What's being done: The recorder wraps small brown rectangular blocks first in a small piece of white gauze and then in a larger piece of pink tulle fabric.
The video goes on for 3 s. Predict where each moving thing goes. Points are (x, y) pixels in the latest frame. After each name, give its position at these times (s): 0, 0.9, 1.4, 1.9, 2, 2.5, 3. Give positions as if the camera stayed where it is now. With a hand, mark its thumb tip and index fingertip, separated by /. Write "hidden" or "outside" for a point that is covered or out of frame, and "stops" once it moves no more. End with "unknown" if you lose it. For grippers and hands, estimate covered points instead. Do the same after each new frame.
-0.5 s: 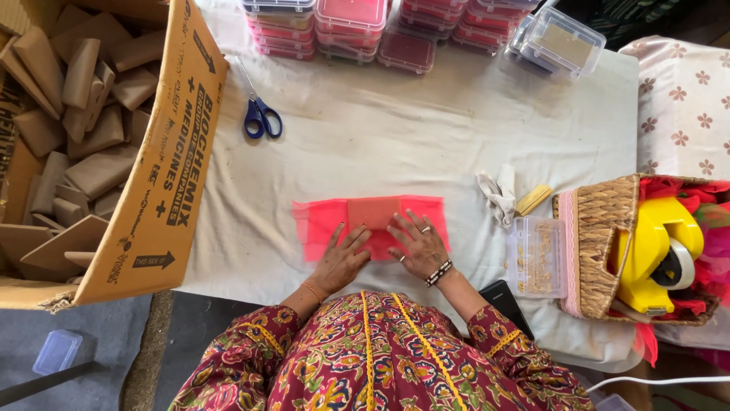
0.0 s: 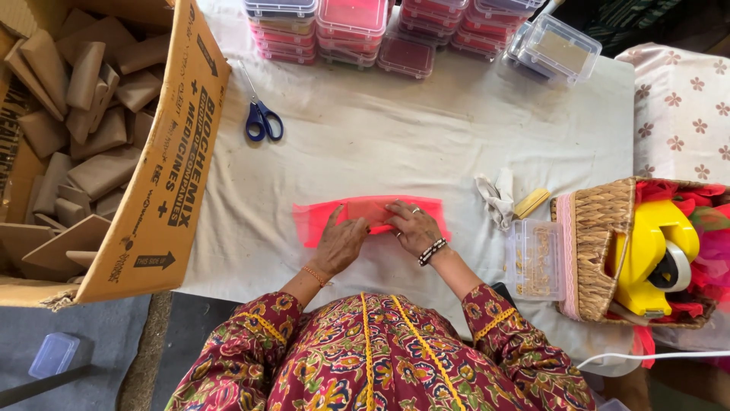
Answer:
left hand: (364, 231)/(364, 229) (382, 255)/(378, 223) (370, 248)/(374, 219) (345, 225)/(341, 219) (338, 221)/(332, 218) (376, 233)/(379, 221) (375, 215)/(377, 201)
right hand: (393, 231)/(387, 221) (396, 252)/(391, 244) (389, 215)/(390, 211) (388, 215)/(388, 211) (386, 215)/(388, 212) (386, 216)/(390, 213) (400, 211)/(405, 209)

